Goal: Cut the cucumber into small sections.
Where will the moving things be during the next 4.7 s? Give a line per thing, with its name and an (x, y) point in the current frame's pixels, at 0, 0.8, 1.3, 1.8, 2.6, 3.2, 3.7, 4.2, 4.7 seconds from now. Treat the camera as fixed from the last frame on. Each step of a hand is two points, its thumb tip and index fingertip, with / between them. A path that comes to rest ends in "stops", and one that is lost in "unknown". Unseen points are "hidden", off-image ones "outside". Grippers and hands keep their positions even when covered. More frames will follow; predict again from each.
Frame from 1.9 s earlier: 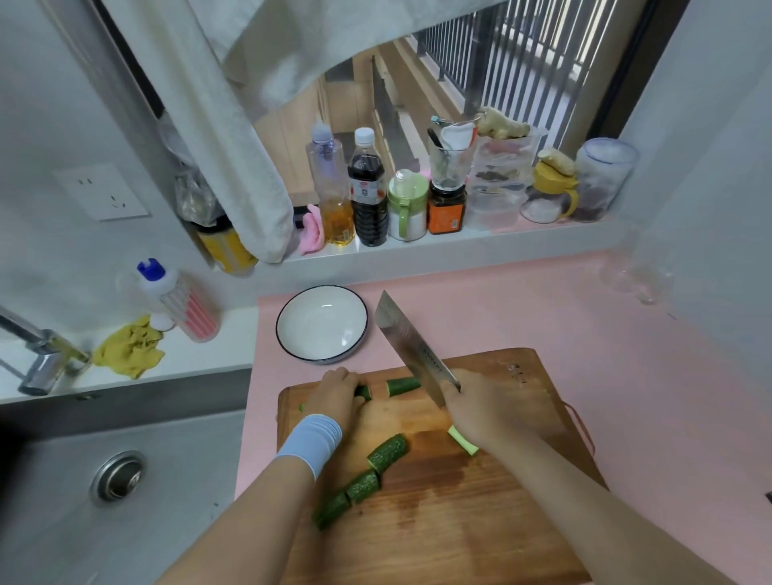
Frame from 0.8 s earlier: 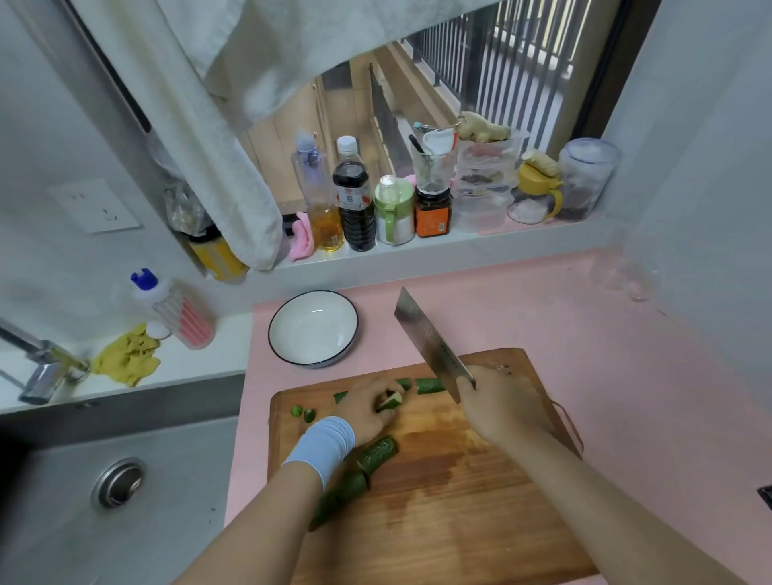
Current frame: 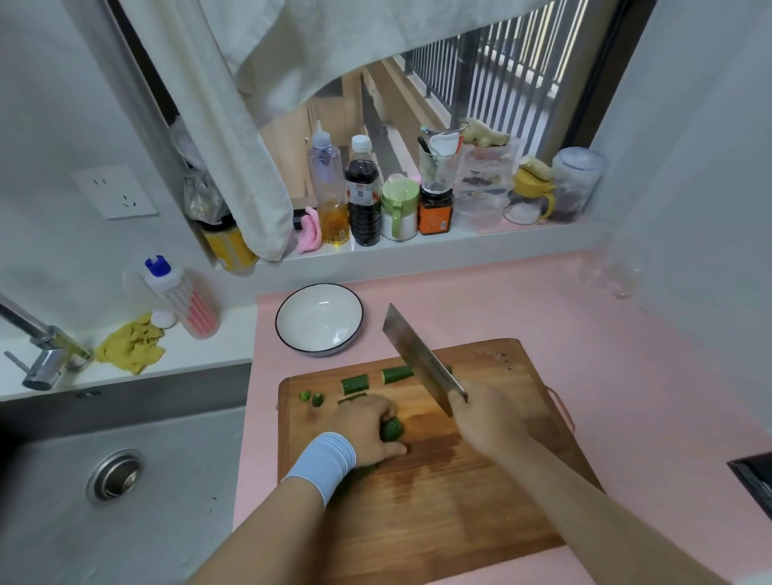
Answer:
steel cleaver: (421, 356) (466, 411) (460, 415) (460, 405) (448, 405) (445, 405) (443, 406) (440, 407) (429, 396)
cucumber section: (390, 428) (442, 435) (443, 430) stops
left hand: (404, 441)/(390, 419) (431, 441)/(431, 437) (437, 449)/(445, 441) (442, 443)/(450, 431) stops
right hand: (455, 388)/(454, 407) (505, 444)/(507, 470) (499, 445)/(500, 469) (497, 436)/(496, 457) (491, 437)/(488, 449) (492, 440)/(484, 439) (492, 440)/(484, 439) (482, 442)/(484, 455) (470, 433)/(468, 441)

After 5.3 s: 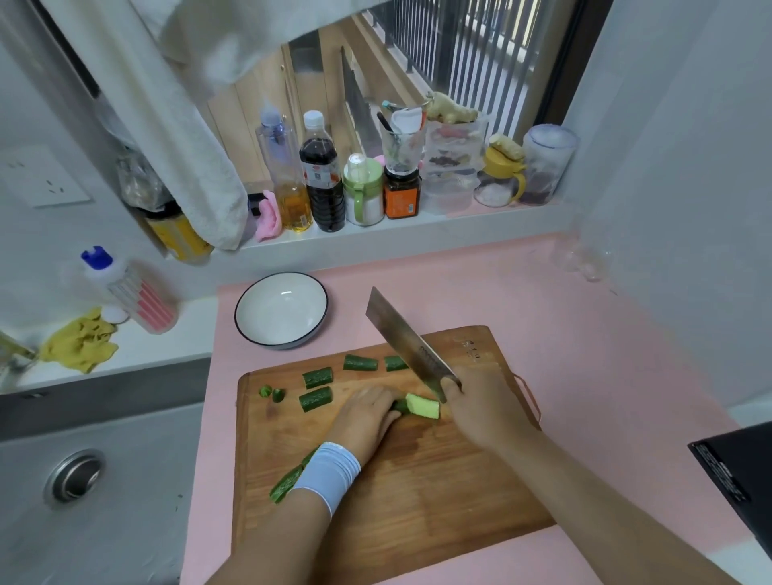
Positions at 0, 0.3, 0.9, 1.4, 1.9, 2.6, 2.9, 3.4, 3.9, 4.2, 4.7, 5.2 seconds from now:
steel cleaver: (408, 340) (407, 335) (426, 328) (417, 329) (406, 341) (380, 408) (397, 426) (391, 439) (386, 430) (368, 428) (382, 421) (397, 426)
cucumber section: (399, 405) (368, 386) (361, 390) stops
cucumber half: (422, 406) (422, 406) (423, 397) (402, 379) (396, 383) stops
cucumber section: (310, 457) (310, 457) hidden hidden hidden (346, 465) (384, 460) (378, 454) (380, 447) (377, 451) (383, 444) (385, 438)
left hand: (398, 411)/(400, 400) (369, 382)/(371, 371) (423, 406)/(427, 383) (401, 367)/(391, 366) (359, 392)/(363, 383) (354, 459)/(358, 431) (379, 458)/(391, 440) (375, 461)/(373, 453) (380, 461)/(382, 453) (380, 460)/(382, 454) (381, 455)/(383, 446) (383, 452)/(385, 448)
right hand: (446, 375)/(449, 397) (443, 364)/(447, 387) (461, 360)/(462, 380) (451, 358)/(455, 380) (445, 369)/(451, 394) (423, 438)/(425, 461) (443, 458)/(449, 485) (436, 469)/(445, 492) (430, 465)/(432, 487) (417, 461)/(420, 481) (427, 454)/(428, 474) (439, 455)/(441, 478)

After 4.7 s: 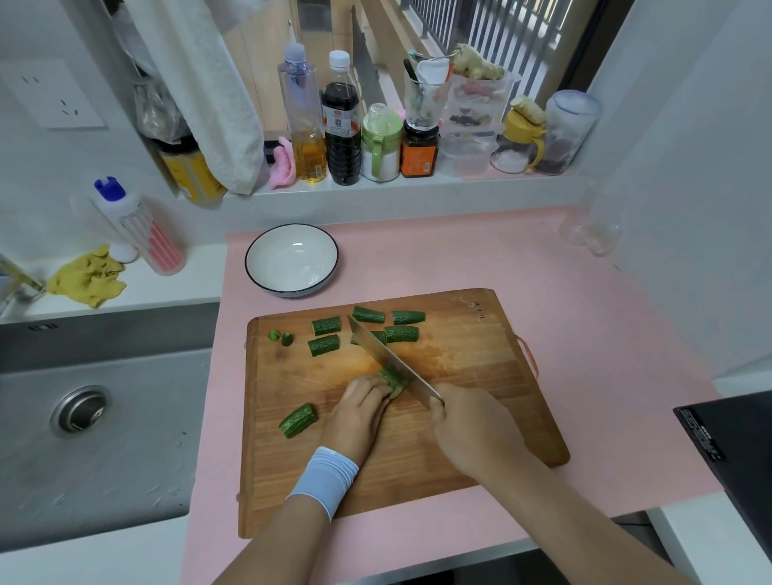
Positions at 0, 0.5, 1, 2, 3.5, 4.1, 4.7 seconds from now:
steel cleaver: (392, 359) (405, 367) (389, 356) (383, 367) (382, 361) (385, 308) (370, 287)
cucumber section: (391, 382) (392, 378) (389, 380) (390, 386) (385, 394) (385, 379) (334, 358)
left hand: (385, 396)/(388, 389) (387, 394)/(389, 390) (385, 398)/(388, 391) (387, 396)/(390, 390) (389, 397)/(386, 389) (387, 390)/(385, 365) (334, 360)/(326, 350)
right hand: (434, 391)/(433, 409) (444, 395)/(444, 416) (431, 386)/(428, 401) (431, 399)/(430, 412) (420, 391)/(420, 409) (418, 345)/(420, 367) (402, 320)/(401, 339)

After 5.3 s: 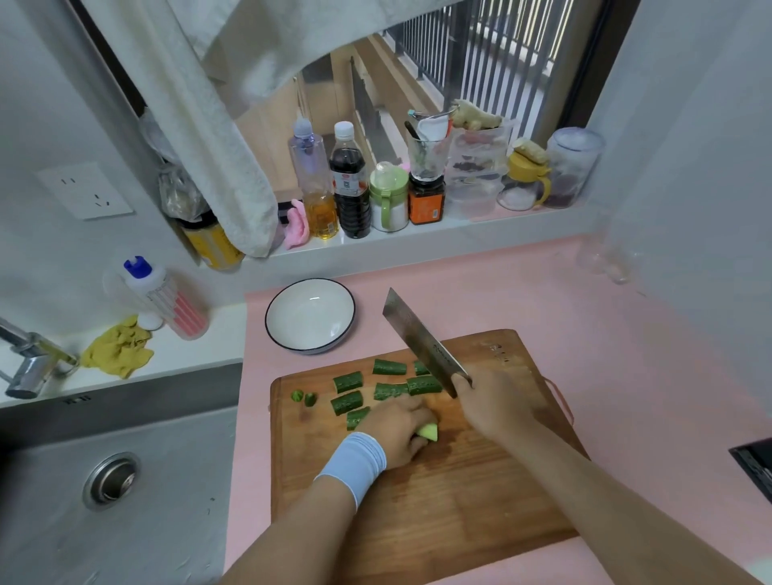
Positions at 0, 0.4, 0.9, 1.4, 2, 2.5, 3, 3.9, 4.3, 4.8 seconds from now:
steel cleaver: (422, 340) (413, 340) (373, 369) (392, 406) (398, 444) (384, 452) (383, 437) (379, 451) stops
cucumber half: (426, 431) (390, 402) (382, 407) stops
left hand: (425, 438)/(433, 418) (391, 395)/(379, 390) (353, 485)/(329, 457) (383, 477)/(393, 452) (392, 478)/(396, 473) (389, 487)/(388, 471) (387, 479)/(393, 463) stops
right hand: (459, 373)/(464, 396) (451, 371)/(454, 392) (416, 397)/(417, 418) (436, 437)/(440, 462) (448, 470)/(456, 492) (435, 474)/(446, 496) (433, 459)/(431, 474) (432, 462)/(441, 482) (441, 466)/(440, 473) (438, 463)/(438, 473)

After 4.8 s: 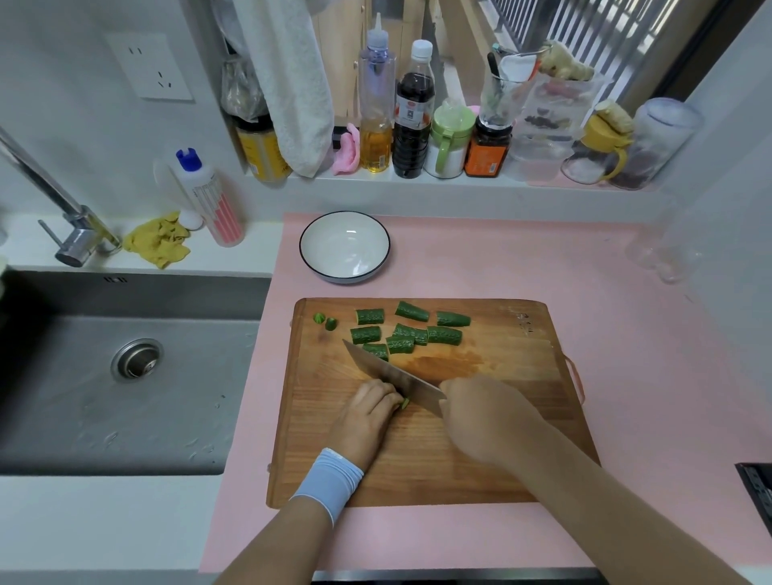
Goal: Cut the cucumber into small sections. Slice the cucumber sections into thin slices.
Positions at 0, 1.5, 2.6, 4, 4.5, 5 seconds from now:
steel cleaver: (393, 376) (430, 327) (494, 320) (464, 398) (454, 398) (450, 406)
cucumber section: (399, 400) (403, 398) hidden (440, 419) (443, 410) (441, 410)
lighter green cucumber half: hidden (409, 378) (487, 349) stops
left hand: (393, 406)/(400, 399) (407, 407)/(405, 389) (420, 361)/(422, 353) (440, 431)/(430, 424) (442, 420)/(447, 416) (440, 423)/(447, 419)
right hand: (449, 401)/(447, 410) (466, 360)/(464, 380) (526, 358)/(524, 377) (506, 431)/(510, 453) (500, 436)/(499, 450) (507, 444)/(494, 444)

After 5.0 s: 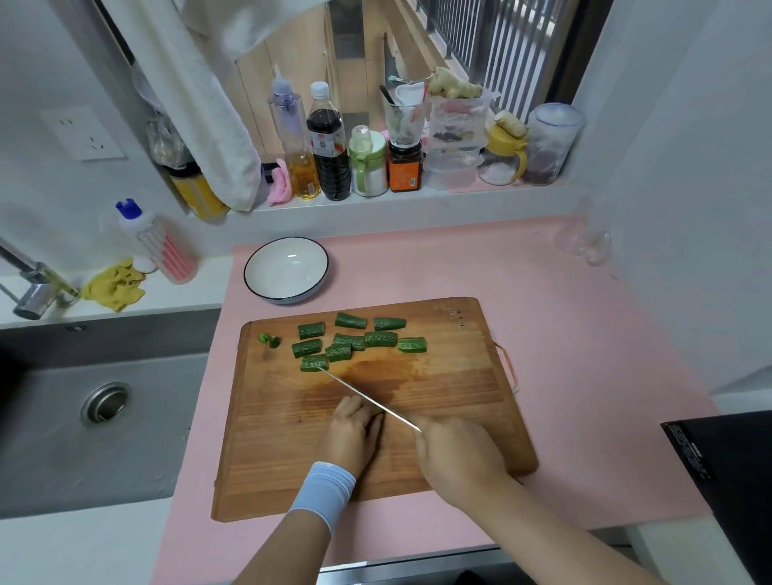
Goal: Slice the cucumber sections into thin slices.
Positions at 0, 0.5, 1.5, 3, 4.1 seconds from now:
right hand: (421, 427)/(414, 430) (424, 422)/(428, 436) (414, 420)/(415, 431) (412, 422)/(415, 437) (406, 422)/(410, 438)

